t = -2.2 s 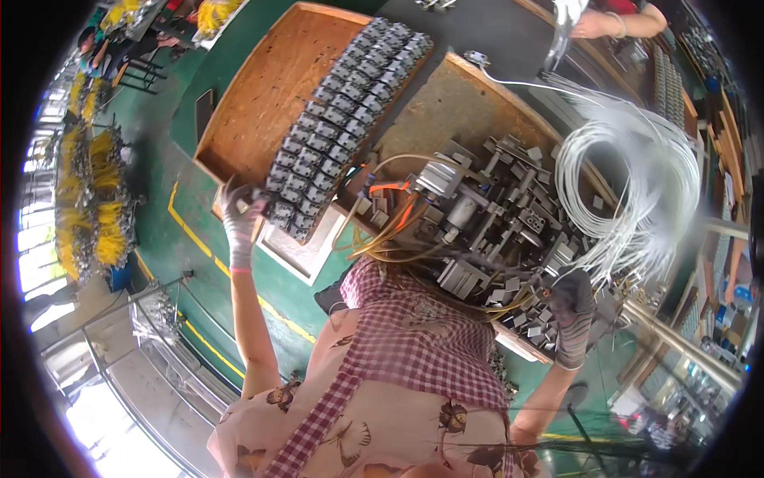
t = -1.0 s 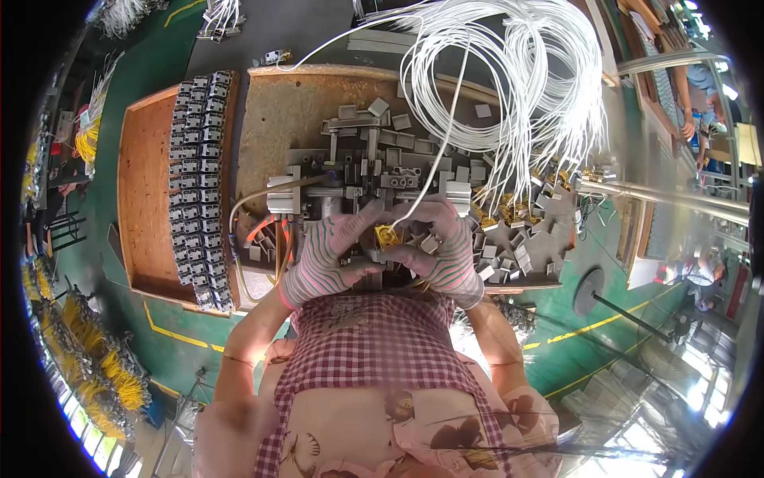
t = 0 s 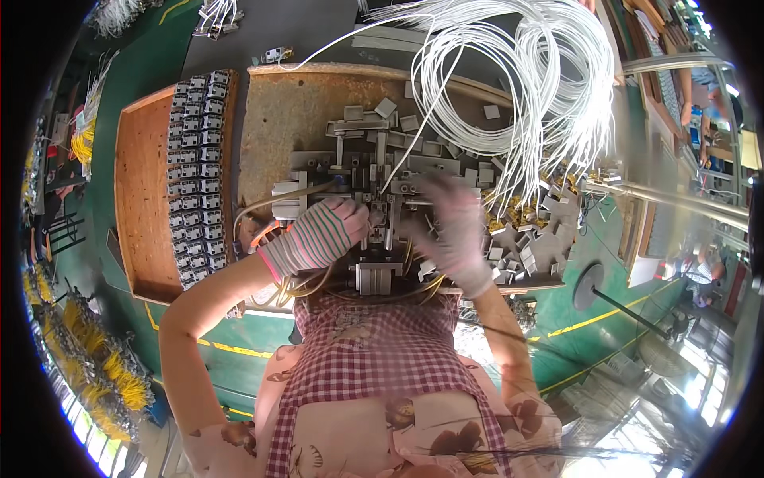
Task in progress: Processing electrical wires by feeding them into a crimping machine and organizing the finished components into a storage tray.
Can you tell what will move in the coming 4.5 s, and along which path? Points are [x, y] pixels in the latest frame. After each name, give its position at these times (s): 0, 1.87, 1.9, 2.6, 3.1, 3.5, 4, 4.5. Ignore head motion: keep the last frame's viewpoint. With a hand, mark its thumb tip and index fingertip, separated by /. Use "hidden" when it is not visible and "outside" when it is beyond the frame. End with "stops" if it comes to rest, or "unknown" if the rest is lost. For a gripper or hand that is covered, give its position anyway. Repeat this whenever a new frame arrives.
grey switch housing: [377, 220] [257, 170] [259, 172] [281, 158] stops
white wire with yellow connector: [403, 157] [298, 96] [298, 95] [308, 105] stops
grey switch housing: hidden hidden hidden hidden [159, 298] [387, 264] [384, 263] [380, 226]
white wire with yellow connector: hidden hidden hidden [481, 223] [432, 243] [437, 214] [423, 206] [412, 164]
left hand: [356, 234]/[373, 215] [281, 144]/[259, 110] [272, 151]/[265, 128] [179, 280]/[162, 273] [159, 303]/[148, 278] [389, 288]/[393, 205] [385, 274]/[381, 228] [366, 240]/[372, 217]
right hand: [419, 219]/[432, 180] [458, 252]/[454, 243] [457, 252]/[452, 244] [482, 261]/[485, 233] [413, 278]/[419, 242] [399, 270]/[412, 237] [386, 291]/[386, 238] [388, 236]/[386, 191]

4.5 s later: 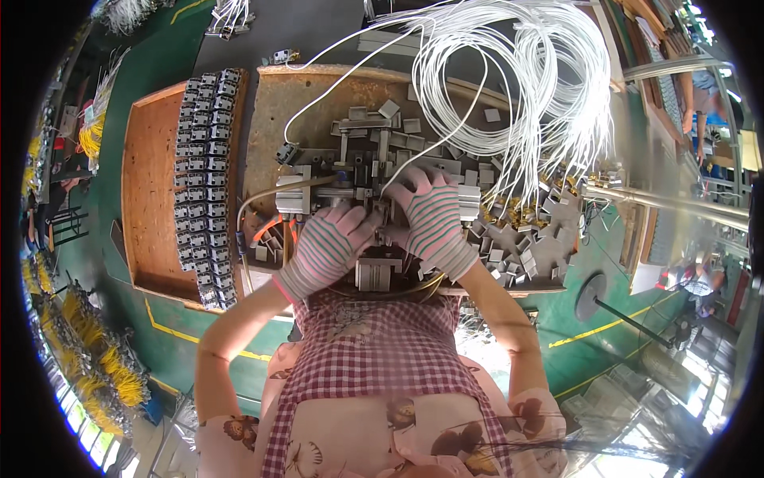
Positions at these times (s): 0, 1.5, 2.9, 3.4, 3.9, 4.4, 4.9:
grey switch housing: [380, 221] [276, 136] stops
white wire with yellow connector: [412, 161] [308, 105] stops
grey switch housing: hidden hidden [164, 272] [377, 246] [380, 222] [376, 220] [383, 215]
white wire with yellow connector: hidden hidden [500, 198] [432, 215] [420, 184] [395, 159] [411, 158]
left hand: [366, 236]/[372, 213] [371, 225]/[381, 195] [166, 270]/[160, 256] [379, 283]/[388, 213] [383, 239]/[371, 203] [353, 233]/[368, 220] [380, 230]/[380, 186]
right hand: [388, 233]/[386, 188] [494, 193]/[510, 183] [479, 258]/[486, 225] [386, 266]/[399, 235] [381, 257]/[387, 200] [377, 228]/[380, 189] [485, 200]/[498, 194]

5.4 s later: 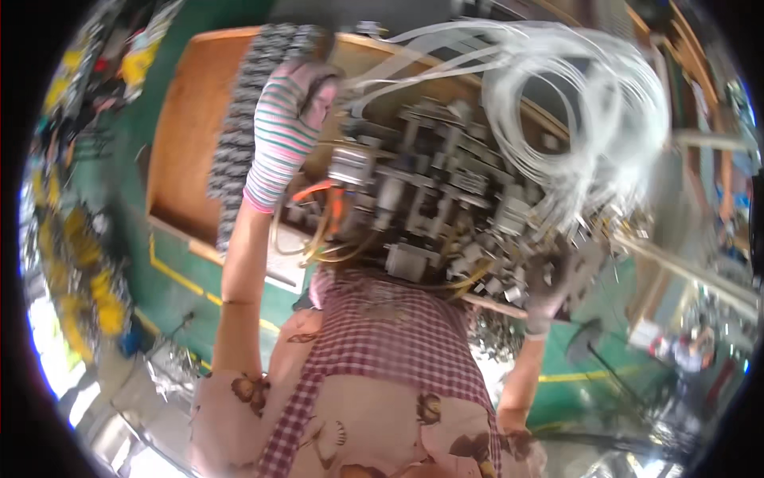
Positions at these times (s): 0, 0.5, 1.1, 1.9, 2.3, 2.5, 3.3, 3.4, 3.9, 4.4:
grey switch housing: [325, 91] [360, 88] stops
white wire with yellow connector: [384, 81] [404, 72] [404, 72] [404, 72] [404, 72] [404, 72] hidden hidden hidden hidden
grey switch housing: hidden [216, 200] [412, 231] [426, 216] [424, 210] [423, 210] [412, 199] [366, 137] [336, 83] [336, 83]
white wire with yellow connector: hidden [565, 231] [486, 213] [471, 172] [468, 167] [468, 172] [465, 164] [427, 102] [379, 63] [379, 63]
grey switch housing: hidden hidden hidden hidden hidden hidden hidden hidden [205, 206] [201, 179]
left hand: [327, 96]/[329, 87] [214, 202]/[206, 193] [410, 265]/[421, 193] [421, 232]/[426, 196] [400, 221]/[407, 209] [391, 222]/[413, 207] [437, 206]/[443, 186] [385, 150]/[389, 139] [206, 197]/[202, 187] [207, 191]/[202, 165]
right hand: [542, 258]/[560, 237] [527, 281]/[523, 270] [433, 261]/[452, 228] [418, 239]/[442, 187] [418, 226]/[435, 181] [419, 221]/[435, 181] [509, 272]/[521, 251] [503, 284]/[516, 261] [533, 287]/[537, 279] [513, 274]/[523, 245]

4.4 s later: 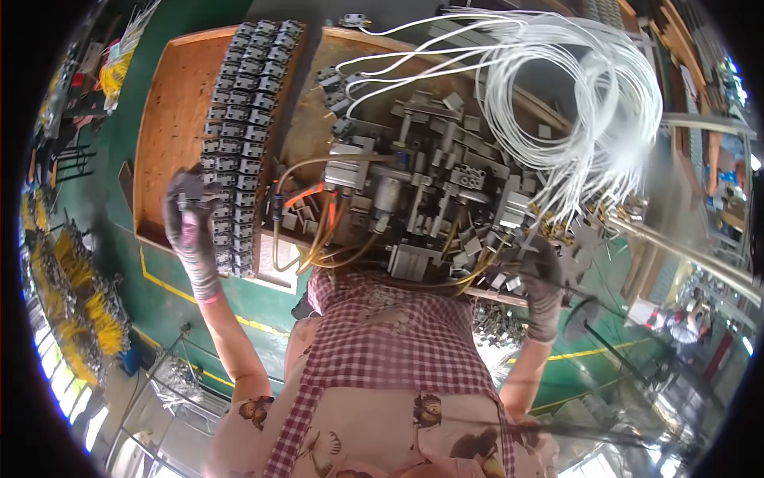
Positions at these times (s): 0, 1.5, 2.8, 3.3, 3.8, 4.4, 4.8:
grey switch housing: [191, 188] [425, 206] [349, 35] [359, 87] stops
white wire with yellow connector: [538, 220] [465, 155] [404, 32] [414, 56] hidden hidden hidden
grey switch housing: hidden hidden hidden [194, 193] [180, 186] [405, 239] [417, 250]
white wire with yellow connector: hidden hidden hidden hidden [571, 252] [570, 258] [498, 232]
left hand: [199, 202]/[191, 173] [411, 224]/[427, 200] [355, 44]/[359, 22] [192, 190]/[190, 178] [177, 188]/[174, 175] [412, 265]/[408, 209] [429, 286]/[439, 208]
right hand: [519, 271]/[527, 241] [422, 220]/[439, 178] [489, 293]/[508, 268] [524, 290]/[534, 264] [531, 275]/[528, 278] [523, 283]/[539, 263] [428, 264]/[450, 238]

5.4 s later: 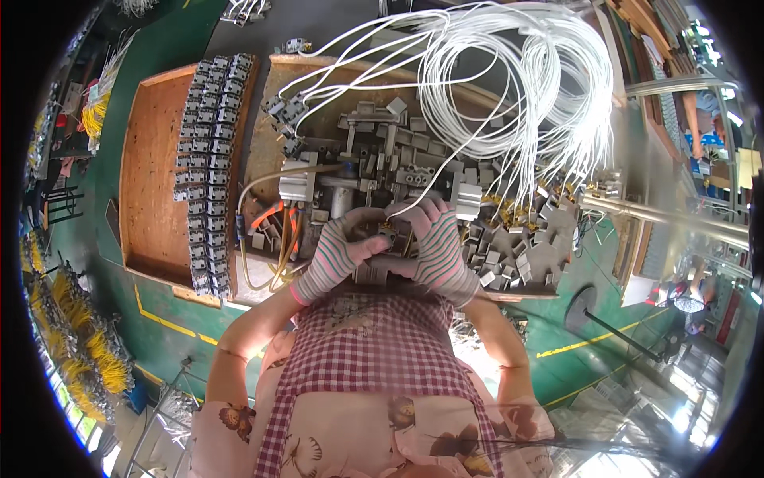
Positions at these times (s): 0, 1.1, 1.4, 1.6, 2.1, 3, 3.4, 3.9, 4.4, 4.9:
grey switch housing: [384, 232] [380, 212] [381, 206] [345, 158] [281, 80] stops
white wire with yellow connector: [427, 185] [427, 163] [427, 163] [411, 123] [328, 66] [328, 66] [328, 66] [328, 66] [328, 66] hidden
grey switch housing: hidden hidden hidden hidden [168, 228] [375, 232] [383, 233] [381, 210] [379, 212] [372, 205]
white wire with yellow connector: hidden hidden hidden hidden [493, 199] [433, 191] [427, 183] [421, 165] stops
left hand: [387, 245]/[381, 214] [353, 224]/[374, 203] [392, 221]/[394, 182] [359, 165]/[358, 153] [172, 216]/[163, 208] [384, 264]/[387, 197] [382, 244]/[380, 204] [363, 225]/[377, 203] [359, 222]/[373, 207] [392, 211]/[395, 192]
right hand: [379, 263]/[391, 209] [487, 204]/[489, 192] [448, 289]/[453, 264] [458, 259]/[463, 241] [460, 246]/[461, 238] [380, 259]/[398, 217] [379, 267]/[387, 210] [386, 225]/[385, 184] [509, 221]/[524, 213] [511, 230]/[515, 216]

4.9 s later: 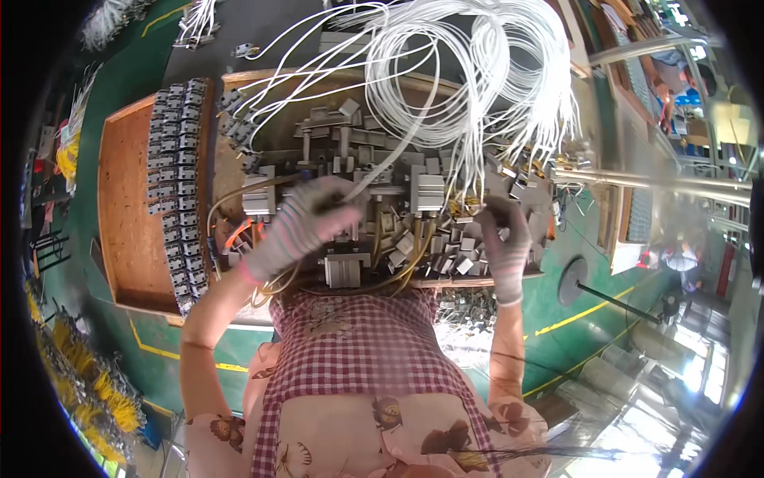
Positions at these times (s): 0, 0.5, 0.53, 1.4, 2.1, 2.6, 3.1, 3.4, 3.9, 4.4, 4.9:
grey switch housing: [334, 208] [301, 181] [299, 179] [241, 131] stops
grey switch housing: hidden hidden hidden [138, 230] [213, 199] [341, 239] [350, 253] [347, 251] [352, 218] [347, 217] [344, 213]
white wire with yellow connector: hidden hidden hidden [486, 171] [472, 214] [445, 203] [394, 205] [397, 209] [385, 169] stops
left hand: [352, 212]/[353, 193] [187, 135]/[186, 117] [178, 142]/[177, 125] [134, 223]/[135, 216] [213, 215]/[209, 172] [351, 272]/[344, 213] [352, 289]/[351, 210] [351, 283]/[347, 221] [337, 227]/[323, 194] [321, 232]/[341, 209] [327, 222]/[342, 200]
right hand: [480, 216]/[482, 201] [472, 198]/[477, 193] [474, 199]/[480, 193] [494, 204]/[492, 204] [459, 273]/[461, 252] [407, 257]/[407, 249] [358, 270]/[361, 232] [352, 271]/[361, 229] [349, 241]/[346, 193] [447, 189]/[467, 162] [453, 237]/[470, 203]

